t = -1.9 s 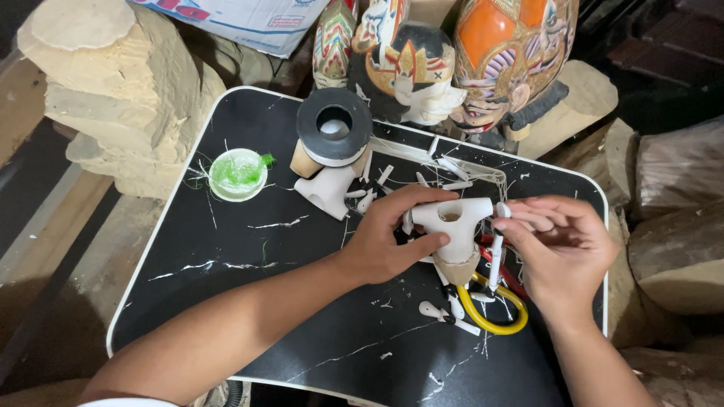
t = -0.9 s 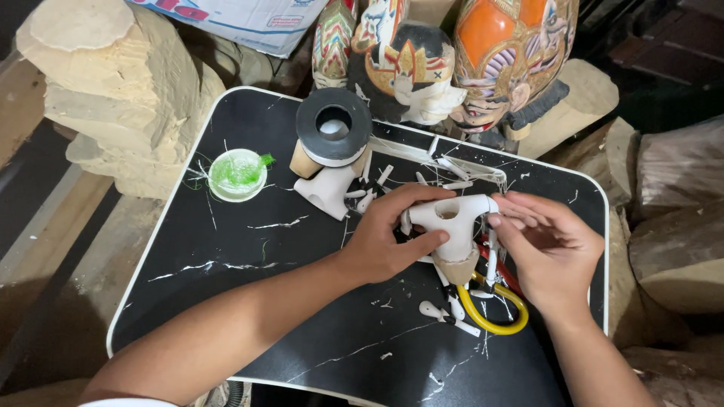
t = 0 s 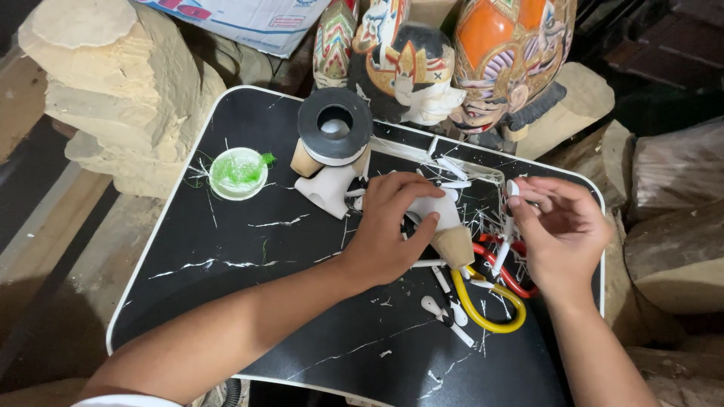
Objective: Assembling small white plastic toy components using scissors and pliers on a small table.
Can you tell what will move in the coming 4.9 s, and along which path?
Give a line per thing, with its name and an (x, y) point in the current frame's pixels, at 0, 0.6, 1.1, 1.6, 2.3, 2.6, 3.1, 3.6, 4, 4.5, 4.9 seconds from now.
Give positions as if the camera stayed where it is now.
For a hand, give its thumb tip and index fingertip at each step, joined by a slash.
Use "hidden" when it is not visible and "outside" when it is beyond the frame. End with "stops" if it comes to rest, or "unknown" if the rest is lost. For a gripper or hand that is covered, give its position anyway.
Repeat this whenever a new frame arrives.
white jointed puppet arm with black bands: (509, 227) (473, 242) (470, 245) (470, 244) (460, 238) (461, 240) (455, 243) (458, 235) (459, 239) (458, 244) (456, 244)
left hand: (433, 216)/(442, 196) (456, 230)/(456, 210) (452, 230)/(454, 214) (451, 230)/(455, 215) (440, 224)/(457, 205) (442, 230)/(457, 206) (435, 224)/(458, 210) (446, 219)/(458, 204) (451, 225)/(457, 209) (452, 228)/(454, 218) (451, 228)/(453, 217)
right hand: (513, 200)/(534, 184) (463, 249)/(491, 204) (473, 217)/(471, 196) (478, 216)/(476, 213) (471, 223)/(471, 221) (467, 225)/(466, 222) (475, 222)/(471, 224) (469, 220)/(466, 222) (475, 221)/(471, 222) stops

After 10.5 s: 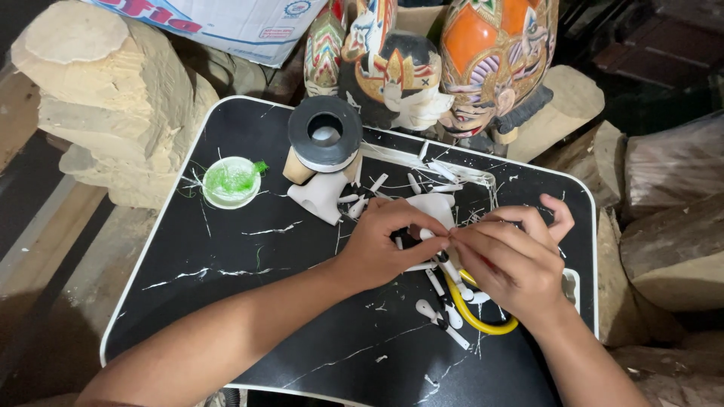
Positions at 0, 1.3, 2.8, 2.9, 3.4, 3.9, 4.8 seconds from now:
white jointed puppet arm with black bands: (442, 257) (432, 238) (444, 251) stops
left hand: (446, 241)/(448, 226) (446, 246)/(426, 219) (448, 251)/(457, 226) (448, 253)/(456, 227) (450, 252)/(457, 231) stops
right hand: (454, 233)/(455, 240) (450, 253)/(450, 254) (466, 242)/(464, 248) stops

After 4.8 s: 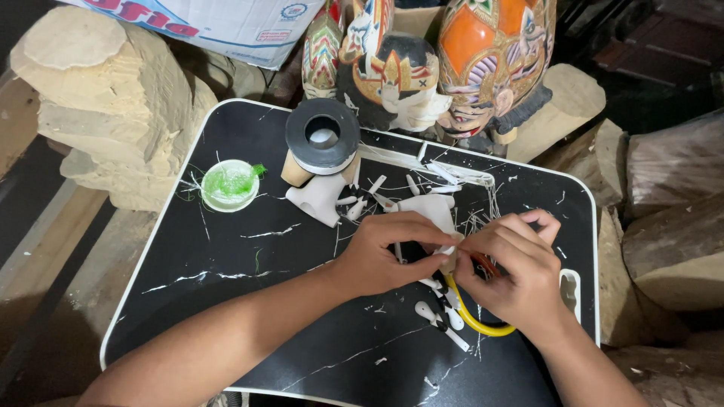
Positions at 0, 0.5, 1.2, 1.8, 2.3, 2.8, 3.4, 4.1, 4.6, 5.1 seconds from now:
white jointed puppet arm with black bands: (442, 258) (442, 258) (443, 258) (440, 250) (439, 245) (440, 246) stops
left hand: (450, 257)/(456, 235) (451, 259)/(458, 238) (452, 255)/(459, 236) (449, 254)/(453, 227) (444, 245)/(448, 218) (447, 249)/(448, 218) (444, 247)/(446, 214) (446, 246)/(448, 219) (448, 246)/(449, 217) (451, 254)/(455, 229)
right hand: (460, 245)/(462, 253) (461, 246)/(460, 254) (458, 248)/(460, 255) (458, 244)/(457, 245) (459, 243)/(461, 233) (457, 241)/(456, 240) (460, 242)/(457, 239) (459, 244)/(460, 238) (450, 250)/(458, 233) (457, 249)/(460, 242)

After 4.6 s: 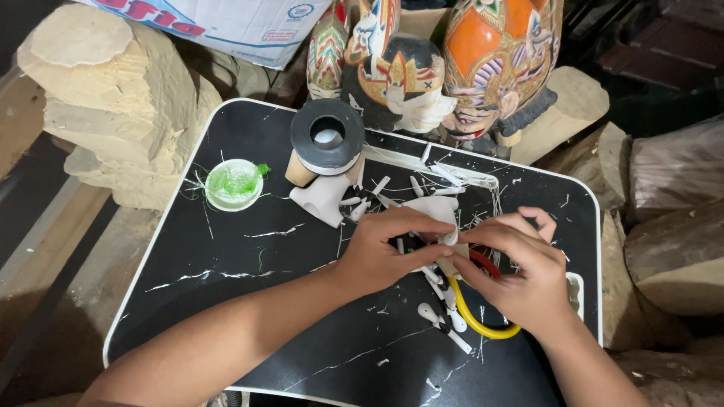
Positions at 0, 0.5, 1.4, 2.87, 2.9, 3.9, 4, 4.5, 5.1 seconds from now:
left hand: (452, 248)/(454, 219) (455, 257)/(459, 231) (454, 255)/(457, 234) (452, 243)/(453, 231) (452, 243)/(454, 231) (432, 232)/(435, 215) (428, 236)/(436, 216) (453, 258)/(456, 231) (449, 251)/(447, 240)
right hand: (454, 252)/(462, 235) (461, 251)/(464, 244) (444, 260)/(456, 238) (457, 245)/(461, 230) (457, 246)/(462, 230) (471, 247)/(480, 233) (470, 247)/(479, 232) (454, 258)/(459, 243) (457, 253)/(462, 246)

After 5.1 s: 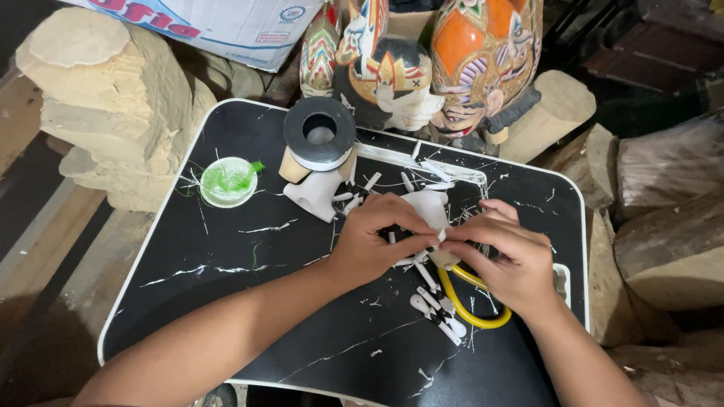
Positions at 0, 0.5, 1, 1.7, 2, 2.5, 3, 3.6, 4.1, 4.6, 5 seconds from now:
left hand: (436, 239)/(434, 228) (432, 228)/(431, 218) (425, 221)/(426, 218) (425, 222)/(421, 218) (425, 220)/(423, 216) (426, 220)/(422, 217) (424, 219)/(422, 213) (425, 219)/(421, 214) (420, 216)/(416, 215) (426, 218)/(424, 213) (427, 226)/(426, 216)
right hand: (444, 242)/(448, 234) (452, 229)/(450, 225) (454, 226)/(450, 221) (458, 220)/(453, 216) (464, 219)/(458, 215) (472, 216)/(462, 214) (465, 222)/(461, 222) (461, 227)/(459, 228) (456, 229)/(455, 225) (437, 247)/(447, 204) (425, 240)/(437, 211)

